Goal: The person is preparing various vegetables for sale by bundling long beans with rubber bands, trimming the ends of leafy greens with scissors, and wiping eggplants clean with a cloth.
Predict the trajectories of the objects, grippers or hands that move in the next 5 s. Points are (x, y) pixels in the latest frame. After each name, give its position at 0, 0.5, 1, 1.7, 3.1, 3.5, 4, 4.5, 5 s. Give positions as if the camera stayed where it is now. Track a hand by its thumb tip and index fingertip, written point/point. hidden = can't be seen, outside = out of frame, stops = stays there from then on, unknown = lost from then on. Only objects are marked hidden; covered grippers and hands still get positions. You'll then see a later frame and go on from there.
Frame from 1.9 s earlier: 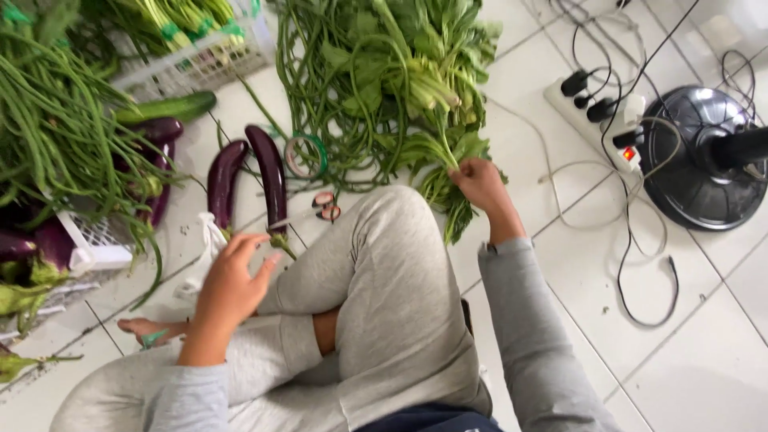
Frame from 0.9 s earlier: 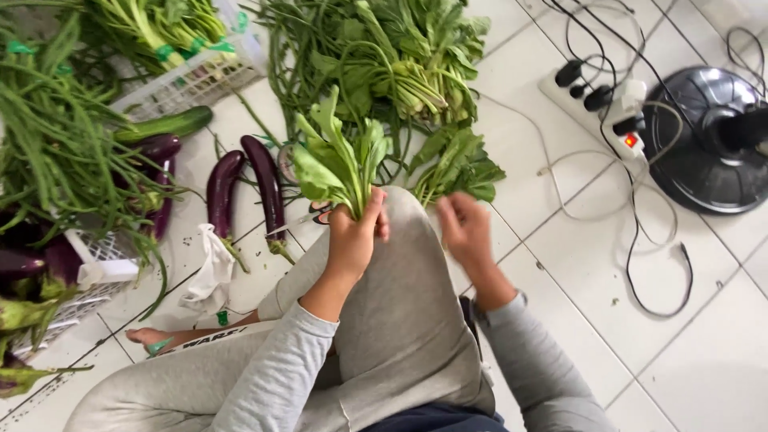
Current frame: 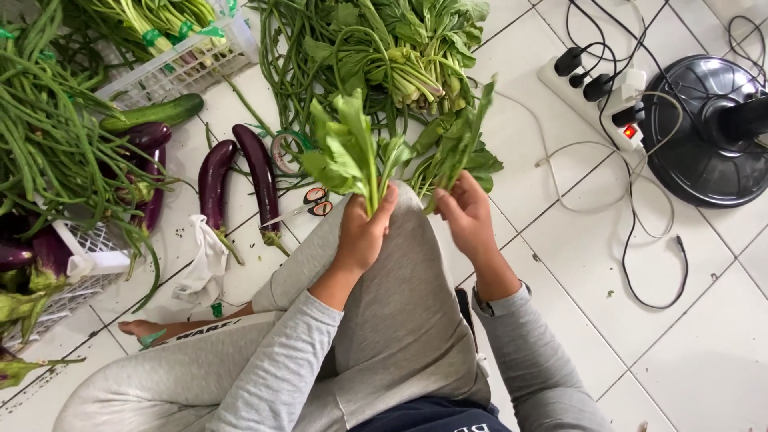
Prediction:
bunch of leafy greens: (358, 158) (375, 145) (341, 151) (337, 154) (229, 162) (235, 168) (281, 168) (298, 156) (297, 156)
broad-leaved greens with pale stalks: (448, 154) (448, 154) (447, 157) (444, 138) (264, 162) (360, 56) (320, 85) stops
dark wilted leafy stalk: (482, 164) (482, 164) (482, 164) (482, 164) (482, 164) (482, 164) (482, 164) (459, 130) (422, 91)
left hand: (393, 191)/(393, 200) (403, 186)/(407, 198) (381, 185)/(376, 190) (370, 183)/(370, 188) (269, 184)/(270, 174) (284, 192)/(283, 197) (323, 202)/(323, 213) (341, 200)/(341, 208) (339, 199)/(339, 207)
right hand: (438, 191)/(436, 185) (392, 215)/(411, 193) (404, 199)/(412, 210) (439, 160)/(423, 154) (305, 216)/(299, 174) (402, 138)/(412, 107) (402, 195)/(399, 183) (464, 136)/(466, 117) (420, 186)/(421, 169)

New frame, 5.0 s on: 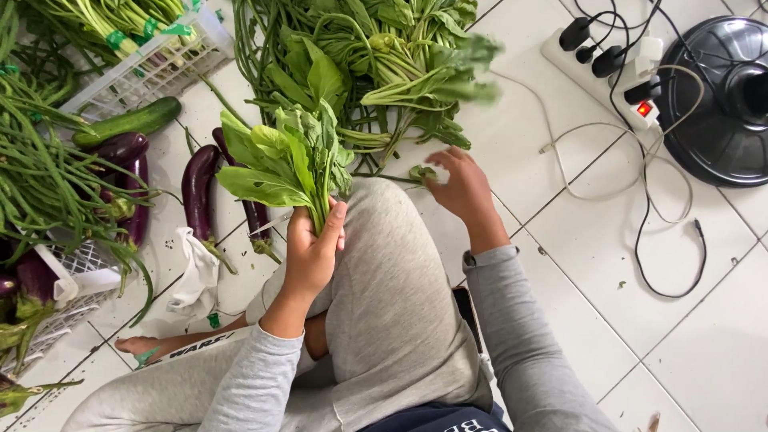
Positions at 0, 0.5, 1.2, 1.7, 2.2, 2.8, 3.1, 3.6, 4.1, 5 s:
bunch of leafy greens: (294, 162) (301, 162) (296, 174) (293, 173) (292, 172) (294, 167) (309, 149) (102, 156) (135, 179) (89, 194)
green tape roll: (284, 150) (284, 150) (284, 150) (284, 150) (284, 150) (284, 150) (284, 150) (284, 150) (284, 150) (220, 203)
left hand: (340, 204)/(340, 212) (344, 205)/(344, 213) (338, 205)/(342, 209) (334, 204)/(339, 205) (334, 203)/(339, 205) (334, 199)/(342, 201) (348, 198)/(359, 192) (168, 204)/(165, 189) (197, 209)/(196, 211) (155, 205)/(150, 219)
right hand: (428, 181)/(428, 162) (458, 198)/(457, 191) (440, 152)/(443, 150) (387, 153)/(398, 149) (429, 145)/(441, 146) (421, 149)/(413, 152) (348, 209)/(353, 200) (256, 176)/(231, 183) (299, 141)/(304, 114) (219, 218)/(210, 211)

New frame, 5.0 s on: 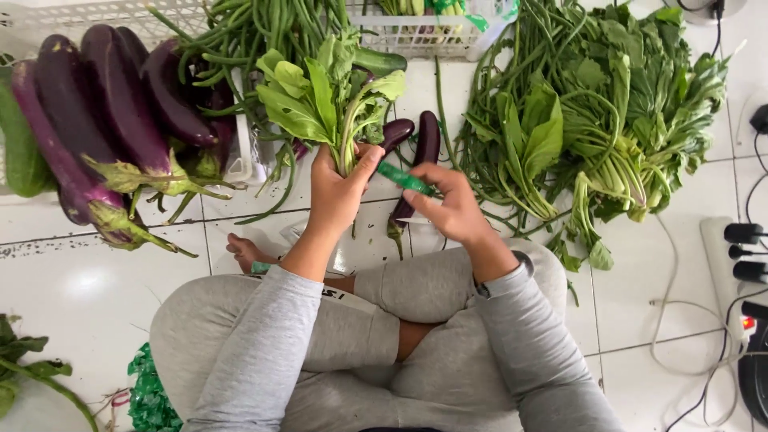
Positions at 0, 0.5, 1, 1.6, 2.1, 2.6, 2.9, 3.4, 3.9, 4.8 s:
bunch of leafy greens: (330, 106) (334, 108) (331, 108) (335, 108) (356, 112) (367, 113) (354, 113) (401, 118) (400, 123) (413, 123)
green tape roll: (406, 180) (408, 177) (406, 174) (405, 175) (402, 180) (406, 184) (411, 185) (411, 194) (411, 195) (413, 187)
left hand: (373, 152)/(353, 158) (384, 165)/(362, 147) (377, 164)/(365, 156) (376, 167)/(363, 155) (383, 173)/(371, 151) (386, 180)/(379, 161) (377, 163)/(368, 150) (379, 173)/(376, 150) (381, 187)/(380, 138) (384, 191)/(390, 141)
right hand: (408, 197)/(405, 185) (405, 196)/(403, 186) (403, 190)/(399, 182) (403, 182)/(395, 170) (395, 186)/(388, 172) (404, 182)/(393, 171) (406, 180)/(398, 174) (395, 190)/(387, 190) (396, 188)/(391, 191) (399, 184)/(399, 180)

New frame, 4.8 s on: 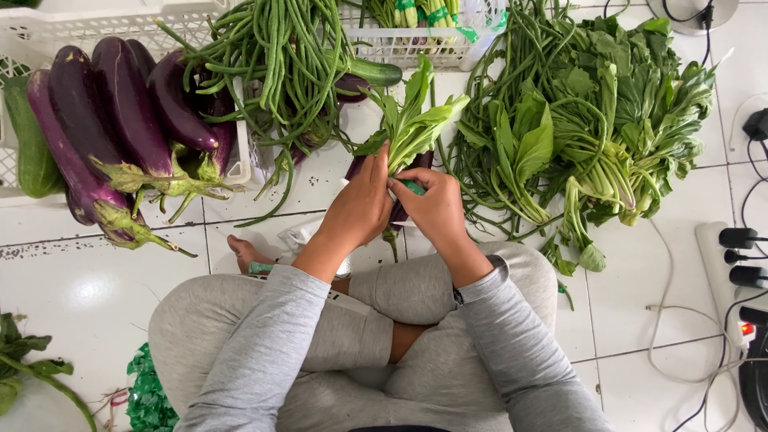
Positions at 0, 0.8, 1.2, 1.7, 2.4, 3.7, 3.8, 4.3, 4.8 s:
bunch of leafy greens: (410, 126) (400, 120) (405, 125) (410, 129) (418, 135) (402, 129) (406, 132) (413, 138) (426, 142)
green tape roll: (410, 188) (414, 183) (415, 189) (412, 191) (410, 194) (408, 188) (409, 189) (404, 194) (402, 211)
left hand: (382, 191)/(388, 143) (382, 182)/(378, 132) (387, 190)/(385, 143) (382, 184)/(383, 140) (381, 186)/(397, 144) (374, 168)/(383, 143) (375, 169)/(384, 149) (382, 172)/(391, 147) (396, 189)/(406, 141)

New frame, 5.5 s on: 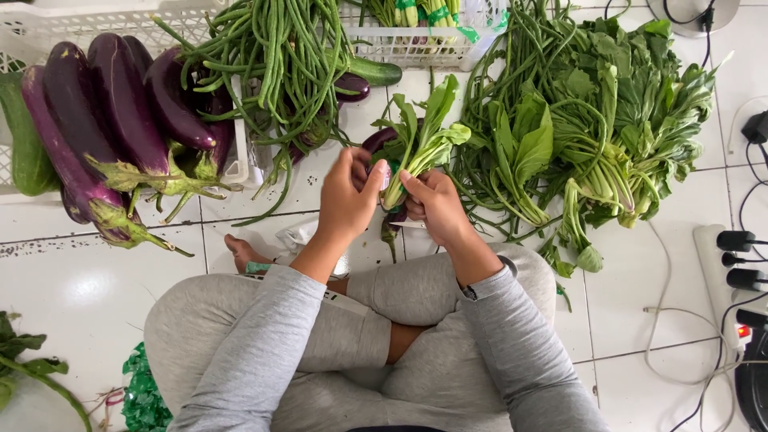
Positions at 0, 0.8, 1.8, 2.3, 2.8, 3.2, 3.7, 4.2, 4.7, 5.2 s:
bunch of leafy greens: (421, 142) (426, 139) (432, 142) (430, 144) (420, 142) (400, 141) (376, 113) (378, 114) (382, 102) (410, 143)
green tape roll: (383, 176) (370, 157) (362, 145) (416, 188) (423, 200) (413, 194) (402, 171) (403, 173) (399, 179) (373, 217)
left hand: (384, 165)/(375, 159) (381, 163)/(390, 159) (373, 159)/(387, 158) (420, 217)/(419, 217) (391, 209)/(377, 151) (381, 202)/(382, 171) (364, 177)/(375, 155) (364, 158)/(372, 151) (367, 159)/(367, 150) (382, 189)/(377, 171)
right hand: (407, 173)/(404, 185) (402, 175)/(393, 175) (400, 173)/(394, 181) (415, 164)/(417, 182) (410, 176)/(405, 185) (410, 171)/(395, 186) (405, 182)/(410, 198) (412, 175)/(422, 197) (406, 191)/(414, 203) (448, 221)/(444, 222)

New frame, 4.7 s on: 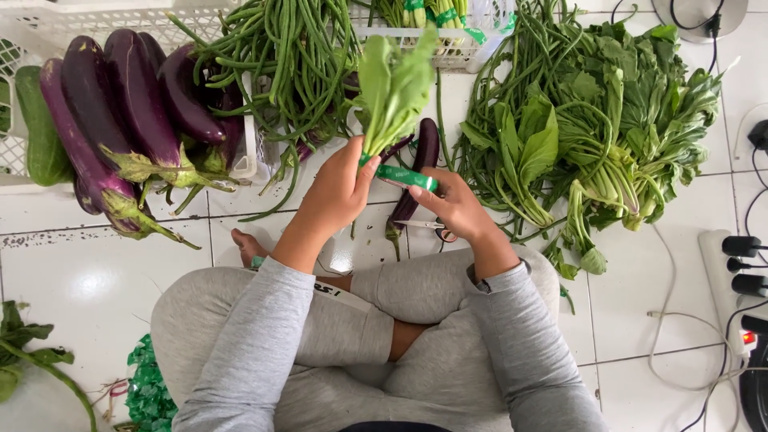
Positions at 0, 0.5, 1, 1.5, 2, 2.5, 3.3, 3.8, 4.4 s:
bunch of leafy greens: (390, 102) (417, 143) (405, 163) (408, 176) (411, 190) stops
green tape roll: (406, 179) (379, 215) (384, 230) (373, 238) (375, 245) stops
scissors with orange and black handles: (433, 226) (434, 226) (460, 209) (435, 229) (430, 229) (428, 232) (429, 232) (427, 232) (444, 226)
left hand: (374, 157)/(374, 149) (388, 188)/(384, 170) (382, 204)/(376, 189) (379, 205)/(381, 199) (385, 205)/(378, 219) (384, 206)/(382, 219) (383, 212)/(389, 212) (382, 211)/(388, 211) (374, 199)/(377, 215)
right hand: (412, 189)/(420, 202) (453, 222)/(449, 223) (464, 218)/(466, 205) (447, 244)/(444, 226) (442, 240)/(440, 227) (442, 240)/(439, 228) (441, 241)/(438, 229) (441, 240)/(437, 229) (460, 216)/(467, 214)

